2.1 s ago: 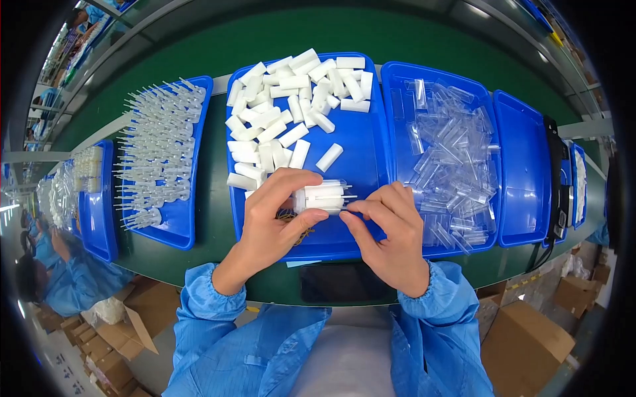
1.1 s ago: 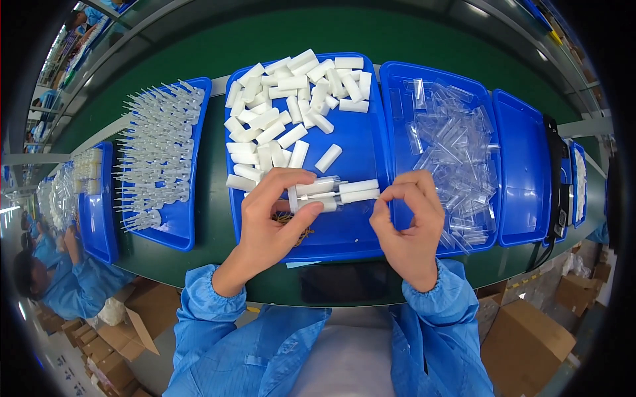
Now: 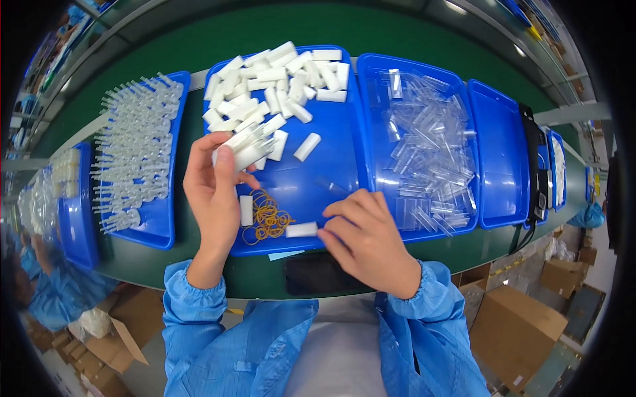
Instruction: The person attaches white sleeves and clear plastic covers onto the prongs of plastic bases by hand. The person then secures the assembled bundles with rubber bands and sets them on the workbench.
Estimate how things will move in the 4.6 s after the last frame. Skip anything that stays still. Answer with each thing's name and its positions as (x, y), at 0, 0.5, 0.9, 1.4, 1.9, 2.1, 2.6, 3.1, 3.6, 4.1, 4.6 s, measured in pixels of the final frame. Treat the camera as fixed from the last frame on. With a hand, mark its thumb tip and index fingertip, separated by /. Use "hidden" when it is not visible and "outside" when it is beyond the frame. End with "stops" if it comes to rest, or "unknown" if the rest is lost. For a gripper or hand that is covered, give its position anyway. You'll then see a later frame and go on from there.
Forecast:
pronged base bundled with white sleeves: (245, 147) (239, 146) (268, 155) (284, 169) (286, 171) (287, 172) (282, 167) (243, 151) (237, 153) (197, 130) (213, 127)
white sleeve: (301, 230) (295, 221) (275, 209) (269, 205) (271, 202) (274, 203) (275, 198) (319, 94) (192, 23) stops
left hand: (224, 146)/(232, 135) (223, 144)/(230, 134) (243, 150)/(262, 133) (269, 159)/(290, 154) (280, 165)/(291, 154) (282, 169)/(288, 154) (278, 168)/(284, 153) (234, 152)/(242, 134) (230, 148)/(236, 128) (190, 135)/(191, 118) (201, 137)/(203, 118)
right hand: (324, 240)/(331, 233) (314, 228)/(312, 219) (300, 217)/(297, 199) (307, 211)/(295, 194) (310, 216)/(294, 206) (293, 230)/(280, 219) (302, 215)/(299, 197) (359, 131)/(360, 108) (360, 147)/(360, 132) (317, 184)/(316, 171) (265, 218)/(252, 204)

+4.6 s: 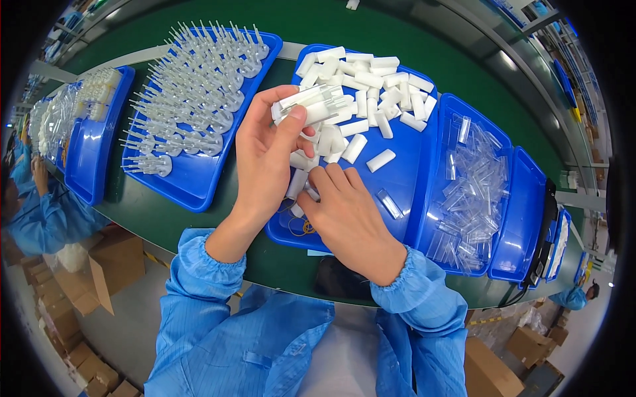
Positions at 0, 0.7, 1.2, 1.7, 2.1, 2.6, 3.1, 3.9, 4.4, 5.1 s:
pronged base bundled with white sleeves: (310, 104) (348, 150) (355, 164) (363, 180) (367, 176) (372, 185) (376, 191) (362, 174) (366, 184) (364, 189)
white sleeve: (303, 203) (366, 206) (393, 201) (411, 194) (418, 191) (414, 199) (383, 197) (366, 174) (370, 187) (367, 192)
clear plastic cover: (390, 204) (390, 204) (390, 204) (390, 204) (390, 204) hidden hidden (416, 198) (409, 201) (398, 202)
left hand: (298, 109)/(299, 91) (344, 159)/(349, 129) (351, 176)/(359, 148) (356, 194)/(372, 165) (359, 190)/(373, 158) (361, 202)/(366, 167) (367, 211)/(372, 180) (357, 188)/(367, 159) (363, 201)/(373, 178) (364, 206)/(374, 184)
right hand: (319, 211)/(310, 193) (372, 210)/(376, 197) (393, 213)/(391, 195) (416, 200)/(414, 188) (419, 201)/(418, 187) (416, 206)/(414, 192) (391, 211)/(395, 197) (408, 213)/(415, 190) (407, 213)/(410, 192) (402, 212)/(404, 197)

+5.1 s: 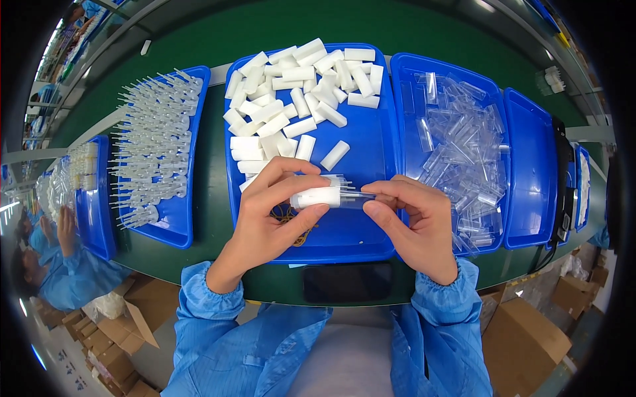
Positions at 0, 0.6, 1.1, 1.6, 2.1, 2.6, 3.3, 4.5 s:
pronged base bundled with white sleeves: (319, 194) (319, 195) (317, 197) (318, 199) (325, 192) (339, 202) (319, 191) (244, 143)
clear plastic cover: (358, 198) (356, 199) (355, 204) (353, 205) (356, 198) (341, 210) hidden hidden
left hand: (325, 210)/(328, 185) (324, 210)/(327, 187) (324, 215)/(327, 188) (325, 214)/(328, 191) (302, 192)/(318, 164) (313, 202)/(332, 176) (307, 187)/(310, 176) (219, 144)/(230, 131)
right hand: (366, 208)/(366, 190) (363, 206)/(363, 189) (362, 214)/(363, 194) (359, 213)/(358, 195) (363, 217)/(367, 189) (353, 228)/(353, 203) (466, 191)/(467, 179) (303, 207)/(297, 198)

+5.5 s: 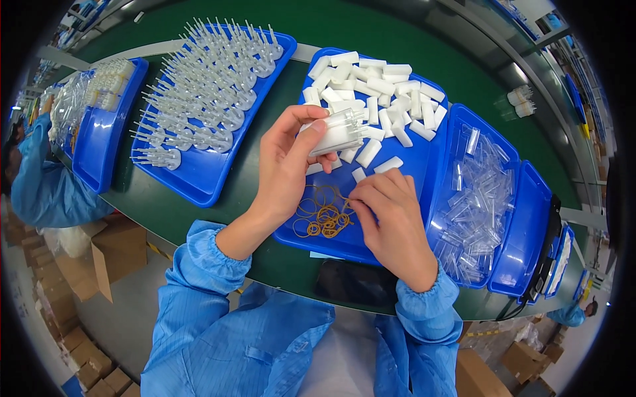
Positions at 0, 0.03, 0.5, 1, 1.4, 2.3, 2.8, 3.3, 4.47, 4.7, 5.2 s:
pronged base bundled with white sleeves: (335, 132) (334, 132) (344, 141) (336, 144) (351, 151) (378, 203) (393, 196) (402, 207) (372, 221) (378, 228) (378, 237)
yellow rubber band: (347, 204) (348, 201) (366, 217) (382, 205) (413, 203) (372, 204) (381, 261) (418, 236) (372, 221) (379, 223) (384, 237)
left hand: (319, 122)/(328, 116) (320, 122)/(328, 116) (333, 132)/(339, 125) (329, 135)/(334, 127) (335, 140)/(342, 132) (368, 194)/(378, 179) (385, 193)/(378, 180) (392, 226)/(377, 192) (362, 204)/(390, 212) (361, 192)/(394, 212) (379, 223)/(394, 216)
right hand: (359, 205)/(357, 198) (360, 204)/(359, 198) (377, 218)/(372, 200) (404, 199)/(398, 173) (424, 200)/(418, 175) (366, 228)/(396, 185) (366, 271)/(356, 259) (395, 277)/(436, 194) (368, 270)/(406, 202) (367, 253)/(400, 207) (369, 256)/(396, 218)

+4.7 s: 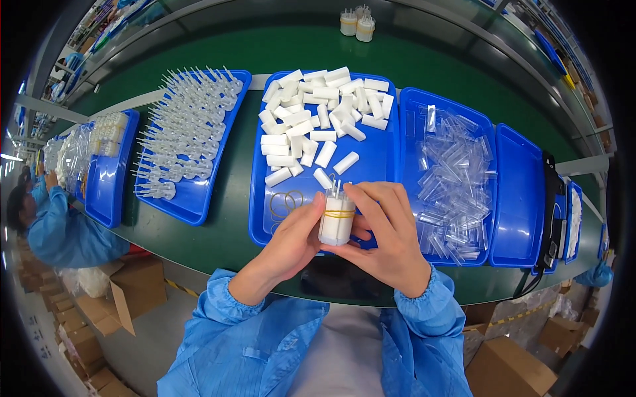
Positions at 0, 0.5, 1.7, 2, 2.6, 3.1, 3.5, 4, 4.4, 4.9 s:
pronged base bundled with white sleeves: (337, 217) (338, 225) (331, 227) (325, 236) (244, 207) (100, 162) (94, 154) hidden hidden hidden
yellow rubber band: (339, 213) (345, 225) (339, 228) (326, 234) hidden hidden hidden hidden hidden hidden
translucent pronged plastic base: (158, 189) (158, 189) (158, 189) (158, 189) (158, 189) (158, 189) (158, 189) (158, 189) (158, 191) (217, 167)
left hand: (316, 188)/(357, 202) (336, 213)/(356, 205) (332, 209)/(354, 223) (313, 209)/(356, 228) (245, 206)/(259, 188) (101, 154)/(97, 153) (93, 156)/(100, 153) (177, 194)/(162, 196) (172, 191)/(155, 187) (225, 191)/(212, 166)
right hand: (335, 244)/(348, 192) (340, 247)/(346, 203) (337, 257)/(342, 205) (332, 267)/(341, 207) (333, 262)/(349, 192) (338, 244)/(343, 190) (342, 230)/(345, 190) (350, 227)/(352, 200) (339, 206)/(345, 190) (345, 202)/(351, 191)

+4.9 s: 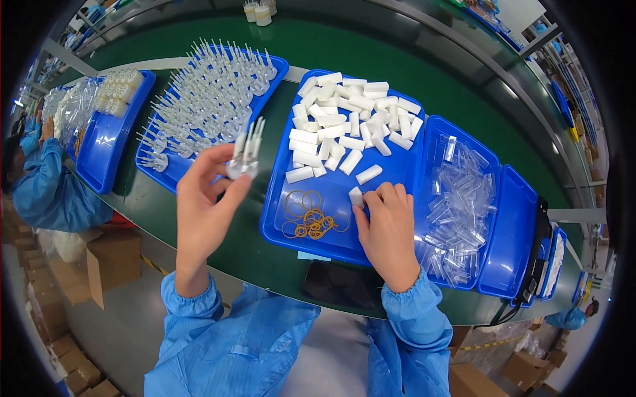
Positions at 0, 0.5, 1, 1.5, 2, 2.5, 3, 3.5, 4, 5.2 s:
white sleeve: (357, 198) (357, 198) (324, 188) (376, 210) (405, 196) (408, 200) (406, 207) (406, 195) (402, 198) (388, 203)
translucent pronged plastic base: (245, 151) (353, 140) (320, 142) (356, 155) (361, 170) (361, 175) (364, 177) (364, 182) (362, 182) (368, 195)
left hand: (246, 177)/(236, 148) (345, 158)/(345, 128) (333, 149)/(326, 128) (348, 170)/(346, 144) (343, 177)/(345, 155) (337, 170)/(345, 157) (342, 177)/(351, 160) (342, 178)/(348, 162) (343, 180)/(349, 166) (349, 192)/(352, 179)
right hand: (358, 210)/(367, 202) (338, 198)/(353, 179) (330, 204)/(334, 174) (379, 217)/(378, 201) (407, 205)/(406, 191) (412, 208)/(409, 194) (404, 210)/(404, 197) (414, 201)/(407, 191) (408, 203)/(404, 195) (396, 208)/(392, 198)

